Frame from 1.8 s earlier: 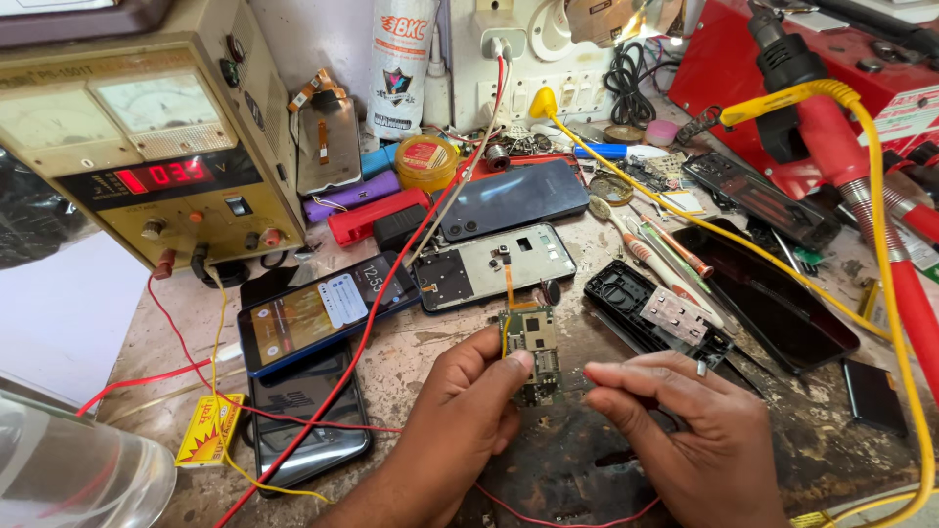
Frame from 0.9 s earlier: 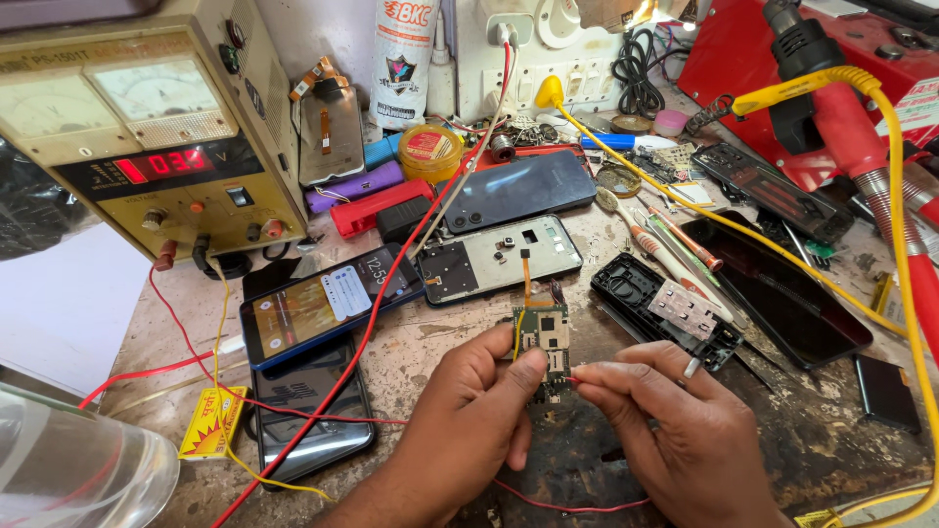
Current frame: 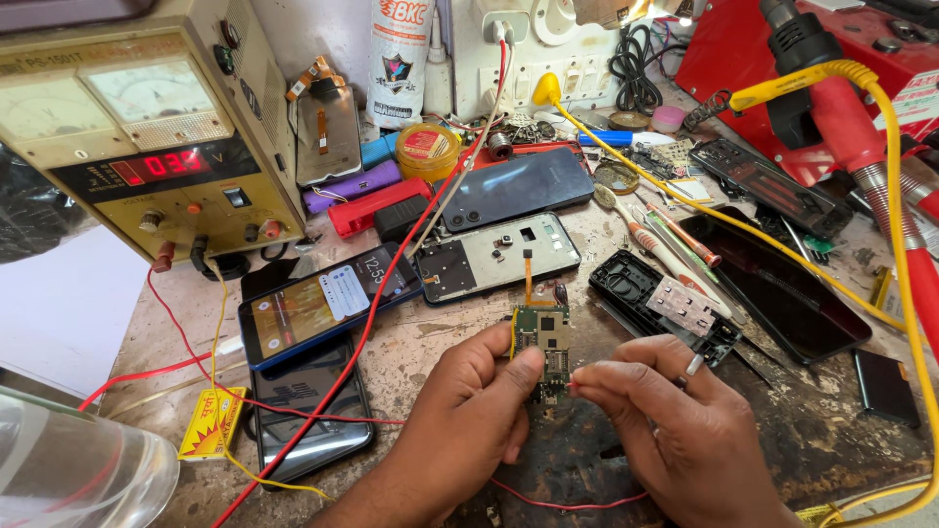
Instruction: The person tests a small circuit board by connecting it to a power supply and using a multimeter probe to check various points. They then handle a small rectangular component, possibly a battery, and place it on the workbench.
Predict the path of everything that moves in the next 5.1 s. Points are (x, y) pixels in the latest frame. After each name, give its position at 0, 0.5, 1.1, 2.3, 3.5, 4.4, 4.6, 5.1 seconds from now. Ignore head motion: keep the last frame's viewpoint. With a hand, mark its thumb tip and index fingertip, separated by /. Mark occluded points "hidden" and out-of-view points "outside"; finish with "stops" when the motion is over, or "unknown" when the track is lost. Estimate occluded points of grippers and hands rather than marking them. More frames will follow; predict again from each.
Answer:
left hand: (537, 357)/(565, 352) (543, 363)/(568, 354) (542, 363)/(562, 366) (543, 354)/(567, 356) (571, 394)/(580, 340) (557, 372)/(572, 333) (558, 372)/(561, 329) (558, 375)/(570, 340)
right hand: (588, 395)/(589, 368) (604, 402)/(590, 379) (590, 403)/(588, 376) (588, 399)/(591, 376) (606, 383)/(602, 373) (598, 391)/(601, 372) (587, 405)/(598, 375) (579, 400)/(594, 371)

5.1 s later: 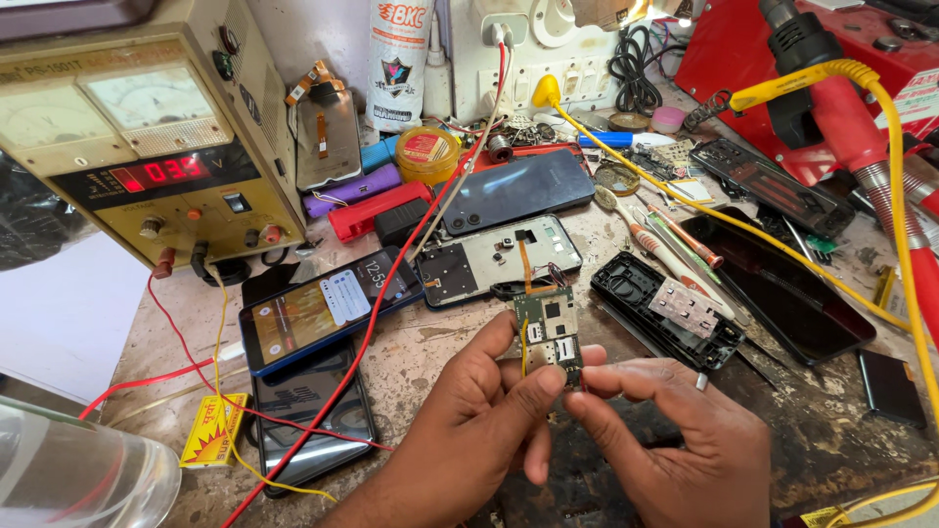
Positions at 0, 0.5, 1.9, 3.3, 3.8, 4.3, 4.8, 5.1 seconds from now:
small green phone circuit board with attached black speaker housing: (549, 336) (550, 331) (594, 328) (576, 339) stops
thin yellow power supply lead: (280, 485) (282, 485) (285, 502) stops
left hand: (558, 376)/(570, 341) (551, 368)/(584, 345) (563, 395)/(574, 356) (537, 400)/(561, 369) (547, 397)/(561, 372) (537, 400)/(561, 370) (541, 408)/(562, 374) (568, 400)/(565, 371)
right hand: (580, 402)/(595, 372) (584, 397)/(586, 376) (618, 388)/(636, 365) (605, 404)/(622, 383) stops

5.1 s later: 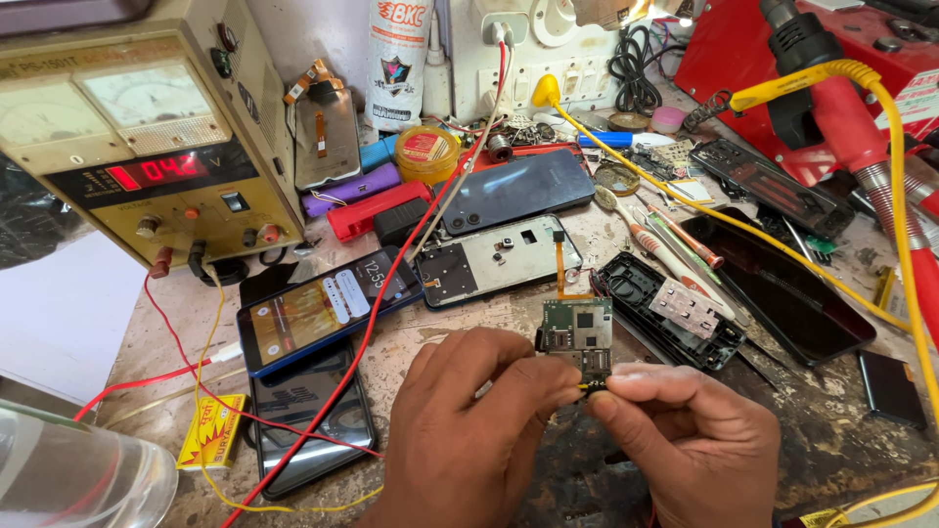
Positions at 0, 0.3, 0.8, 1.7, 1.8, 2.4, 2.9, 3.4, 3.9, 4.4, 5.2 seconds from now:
small green phone circuit board with attached black speaker housing: (578, 339) (586, 335) (587, 330) (597, 327) (595, 332) (585, 336) (581, 339) (555, 333) (570, 324) (572, 332) (567, 343)
thin yellow power supply lead: (279, 509) (282, 513) (235, 502) (241, 484) (243, 485) (249, 494) (247, 497) (242, 498) (287, 487) (295, 484) (299, 478)
left hand: (566, 402)/(563, 373) (567, 402)/(562, 376) (581, 406)/(566, 385) (590, 416)/(584, 388) (594, 419)/(554, 374) (584, 403)/(545, 348) (581, 404)/(532, 333) (566, 392)/(519, 326) (558, 377)/(542, 338) (563, 393)/(553, 359) (573, 418)/(587, 347)
right hand: (605, 406)/(619, 384) (613, 401)/(629, 380) (611, 393)/(630, 373) (623, 393)/(638, 374) (622, 398)/(638, 379) (605, 393)/(615, 372) (606, 394)/(615, 377) (604, 395)/(593, 370) (598, 375)/(608, 349) (599, 371)/(606, 352) (597, 377)/(605, 357)

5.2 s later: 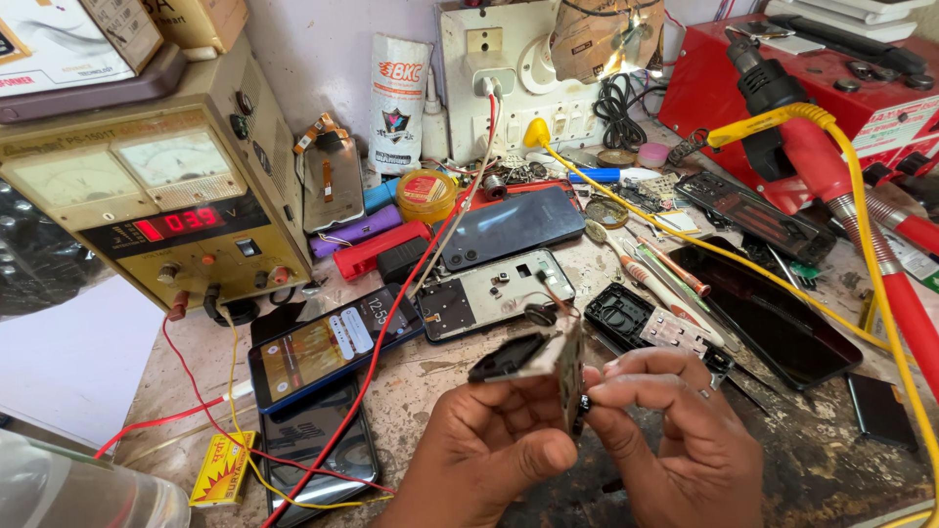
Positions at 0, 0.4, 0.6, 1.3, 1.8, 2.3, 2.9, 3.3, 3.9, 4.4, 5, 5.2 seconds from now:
small green phone circuit board with attached black speaker housing: (563, 375) (543, 383) (542, 380) (541, 381) (539, 384) (540, 391) (543, 404) (544, 406) (548, 407) stops
thin yellow power supply lead: (315, 507) (316, 507) (317, 506) (312, 515) (327, 492) (326, 504) (347, 515) stops
thin red power supply lead: (368, 483) (365, 484) (366, 483) (351, 496) (352, 495) (348, 497) stops
left hand: (570, 447)/(583, 380) (555, 453)/(559, 347) (552, 446)/(560, 346) (560, 439)/(551, 352) (567, 445)/(556, 354) (571, 443)/(554, 359) (574, 450)/(565, 359) (569, 451)/(566, 361) stops
right hand: (594, 408)/(601, 389) (600, 420)/(614, 404) (598, 416)/(611, 402) (619, 406)/(621, 391) (609, 430)/(599, 401) (597, 424)/(601, 403) (600, 419)/(619, 393) (601, 417)/(622, 391) (599, 417)/(622, 393) (602, 417)/(620, 396) (599, 414)/(619, 393) (607, 416)/(623, 395)

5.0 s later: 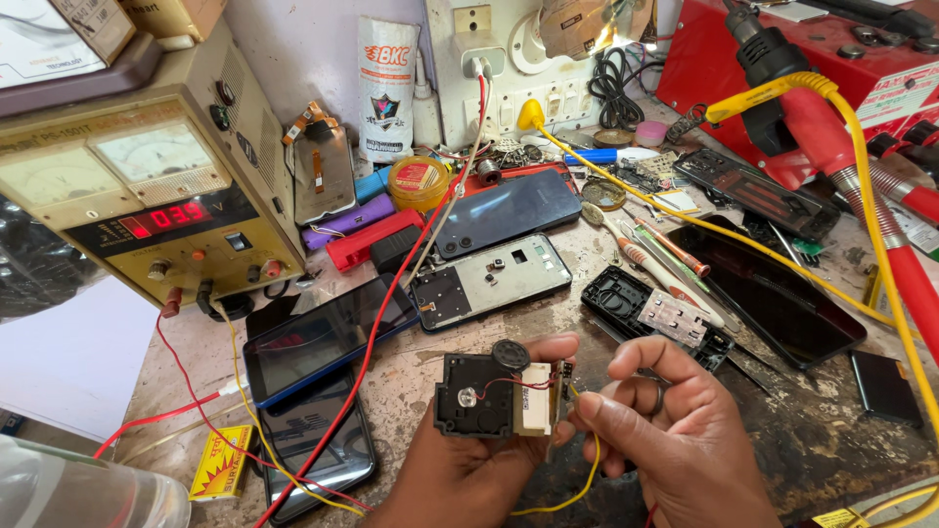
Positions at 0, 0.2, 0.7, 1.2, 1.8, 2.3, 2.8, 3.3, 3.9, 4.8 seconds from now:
small green phone circuit board with attached black speaker housing: (543, 397) (544, 398) (537, 374) (525, 367) (510, 378) (512, 380) (519, 388) (521, 388) (523, 391) (528, 392)
left hand: (552, 437)/(557, 352) (552, 440)/(559, 352) (562, 432)/(549, 346) (559, 428)/(547, 350) (546, 408)/(547, 361) (549, 413)/(553, 365) (555, 422)/(561, 377) (556, 425)/(562, 377) (559, 427)/(567, 379) (559, 428)/(567, 387)
right hand: (592, 398)/(613, 376) (601, 400)/(616, 378) (592, 397)/(598, 381) (588, 395)/(596, 376) (584, 412)/(589, 388) (612, 404)/(607, 381) (590, 403)/(590, 379) (585, 401)/(592, 383) (583, 398)/(588, 390) (584, 401)/(580, 387)

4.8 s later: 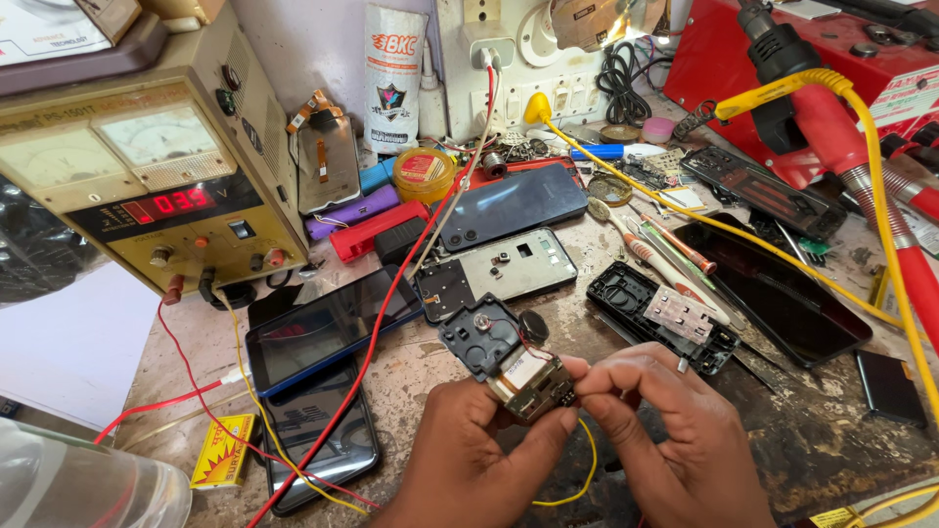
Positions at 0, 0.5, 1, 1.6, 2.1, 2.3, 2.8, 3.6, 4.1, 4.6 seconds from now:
small green phone circuit board with attached black speaker housing: (534, 386) (527, 377) (522, 369) (530, 374) (538, 379) (535, 374) (543, 392) (516, 364) stops
thin yellow power supply lead: (343, 503) (342, 505) (337, 510) (333, 514) (334, 515) (335, 516) (321, 523) (304, 520) (313, 525) (315, 517)
thin red power supply lead: (345, 491) (344, 493) (340, 498) (340, 502) (343, 503) (344, 505) (338, 510) (317, 515) stops
left hand: (566, 423)/(573, 382) (562, 416)/(567, 369) (554, 407)/(559, 359) (559, 413)/(566, 365) (565, 419)/(577, 379) (565, 415)/(572, 372) (575, 442)/(587, 395) (550, 406)/(550, 368) (549, 400)/(542, 370) (562, 406)/(549, 372)
right hand: (591, 395)/(586, 382) (592, 411)/(586, 392) (604, 398)/(590, 367) (625, 408)/(614, 382) (673, 382)/(666, 371) (722, 484)/(699, 442) (708, 515)/(710, 497) (588, 389)/(596, 374) (591, 395)/(606, 344) (579, 402)/(571, 382)

